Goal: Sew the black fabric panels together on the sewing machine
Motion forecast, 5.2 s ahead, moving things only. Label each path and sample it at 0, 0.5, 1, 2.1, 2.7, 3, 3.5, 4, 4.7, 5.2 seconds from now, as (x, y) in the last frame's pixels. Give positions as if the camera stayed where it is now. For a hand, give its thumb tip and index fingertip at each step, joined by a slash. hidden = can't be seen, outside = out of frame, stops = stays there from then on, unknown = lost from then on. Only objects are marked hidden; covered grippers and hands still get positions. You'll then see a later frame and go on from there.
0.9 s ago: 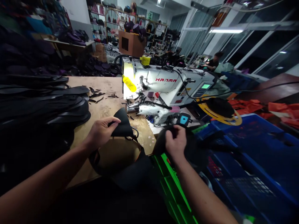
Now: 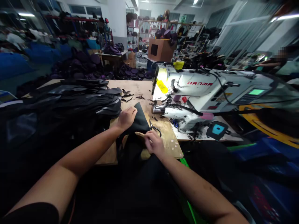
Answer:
black fabric loop with orange trim: (137, 123) (137, 125) (138, 160) (138, 156) (141, 151) (142, 152) (143, 150) (146, 143) (152, 143) (148, 130)
small rounded black fabric panel: (135, 148) (132, 144) (143, 122) (137, 124) (144, 129) (144, 130) (145, 127) (146, 123) (145, 116) (141, 109)
left hand: (136, 111)/(137, 112) (138, 115)/(142, 116) (144, 117)/(144, 116) (142, 106)/(144, 108) (148, 112)/(148, 116) (149, 109)/(149, 112) unknown
right hand: (146, 139)/(143, 134) (140, 138)/(136, 136) (157, 119)/(155, 116) (147, 124)/(151, 130) (151, 116)/(151, 121) (152, 113)/(151, 118) (153, 110)/(152, 114) (154, 110)/(152, 111) (160, 127)/(157, 130) (156, 113)/(156, 116)

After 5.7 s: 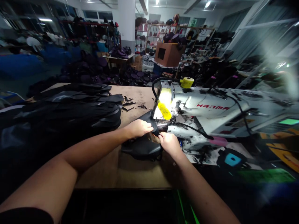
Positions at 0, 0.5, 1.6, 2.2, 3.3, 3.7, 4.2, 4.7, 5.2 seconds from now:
black fabric loop with orange trim: (144, 149) (144, 143) (140, 143) (142, 147) (155, 148) (152, 147) (150, 151) (157, 151) (153, 153)
small rounded black fabric panel: (144, 123) (138, 122) (139, 126) (140, 125) (140, 124) (140, 121) (140, 120) (137, 124) (138, 126)
left hand: (149, 131)/(150, 132) (154, 131)/(154, 130) (148, 141)/(147, 141) (143, 146)/(137, 151) (167, 173)/(168, 173) (148, 127)/(150, 125) (153, 130)/(150, 132) (154, 131)/(154, 131) (157, 140)/(157, 142)
right hand: (160, 135)/(160, 140) (158, 130)/(158, 135) (156, 128)/(156, 134) (151, 135)/(152, 135) (155, 129)/(160, 133) (155, 132)/(156, 134) (155, 132)/(155, 134) (156, 132)/(154, 133) (156, 134)/(155, 136)

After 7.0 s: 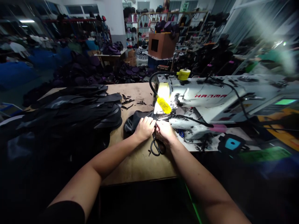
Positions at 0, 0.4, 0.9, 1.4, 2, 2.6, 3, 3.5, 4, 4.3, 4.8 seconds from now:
black-handled scissors: (157, 145) (157, 145) (158, 143) (156, 140) (165, 146) stops
black fabric loop with orange trim: (130, 129) (131, 126) (137, 126) (127, 137) (126, 135) (130, 163) stops
small rounded black fabric panel: (136, 120) (135, 117) (140, 112) (131, 114) (125, 110) (133, 145) (133, 145) (133, 145) hidden hidden hidden
large oval black fabric panel: hidden hidden hidden hidden hidden (99, 122) (104, 117) (71, 85) (116, 174) (143, 217) outside
left hand: (155, 126)/(154, 123) (153, 118)/(152, 120) (132, 113)/(135, 112) (124, 109)/(121, 113) (104, 104)/(93, 110) (94, 117)/(95, 117) (107, 114)/(107, 112) (43, 70)/(44, 64) (93, 129)/(99, 128) (127, 194)/(146, 166) outside/(197, 222)
right hand: (157, 122)/(157, 128) (156, 130)/(156, 134) (157, 145)/(156, 139) (154, 139)/(155, 136) (148, 126)/(150, 133) (171, 155)/(170, 156) (171, 151)/(171, 151) (174, 147)/(174, 148) (141, 126)/(139, 117) (169, 182)/(155, 175) unknown

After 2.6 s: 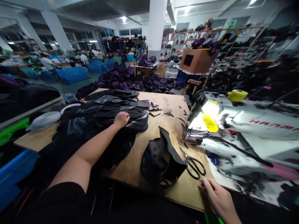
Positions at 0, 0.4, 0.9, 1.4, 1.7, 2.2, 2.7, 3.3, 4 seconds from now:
black fabric loop with orange trim: (160, 166) (160, 166) (160, 166) (160, 166) (160, 166) (160, 166) (163, 173) (159, 151) (146, 172)
small rounded black fabric panel: (159, 151) (159, 151) (159, 151) hidden hidden hidden (163, 157) (161, 140) hidden
large oval black fabric panel: (131, 121) (135, 118) (130, 89) (172, 170) (211, 218) outside outside outside (167, 174)
left hand: (129, 117)/(129, 117) (139, 116)/(138, 115) (119, 77)/(118, 73) (166, 127)/(163, 127) (218, 184)/(219, 171) outside (169, 195)/(163, 181) (166, 160)/(157, 147) (160, 138)/(160, 140)
right hand: (202, 179)/(200, 181) (200, 175)/(199, 175) (207, 171)/(205, 172) (207, 135)/(200, 127) (248, 195)/(234, 182) unknown

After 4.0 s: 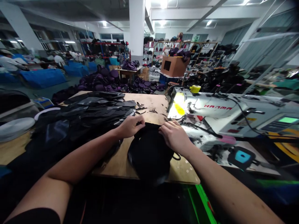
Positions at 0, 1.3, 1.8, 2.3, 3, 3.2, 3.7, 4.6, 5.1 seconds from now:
black fabric loop with orange trim: (135, 156) (148, 158) (151, 151) (152, 142) (144, 135) (155, 135) (152, 138) (150, 152) (158, 155)
large oval black fabric panel: (152, 152) (139, 141) (150, 135) (152, 131) (144, 115) (146, 123) (144, 123) (151, 126) (153, 125)
left hand: (144, 125)/(145, 126) (158, 117)/(159, 119) (166, 119)/(167, 118) unknown
right hand: (159, 131)/(160, 132) (165, 131)/(168, 138) (172, 129)/(173, 134) (170, 124)/(172, 129) (168, 124)/(167, 128) stops

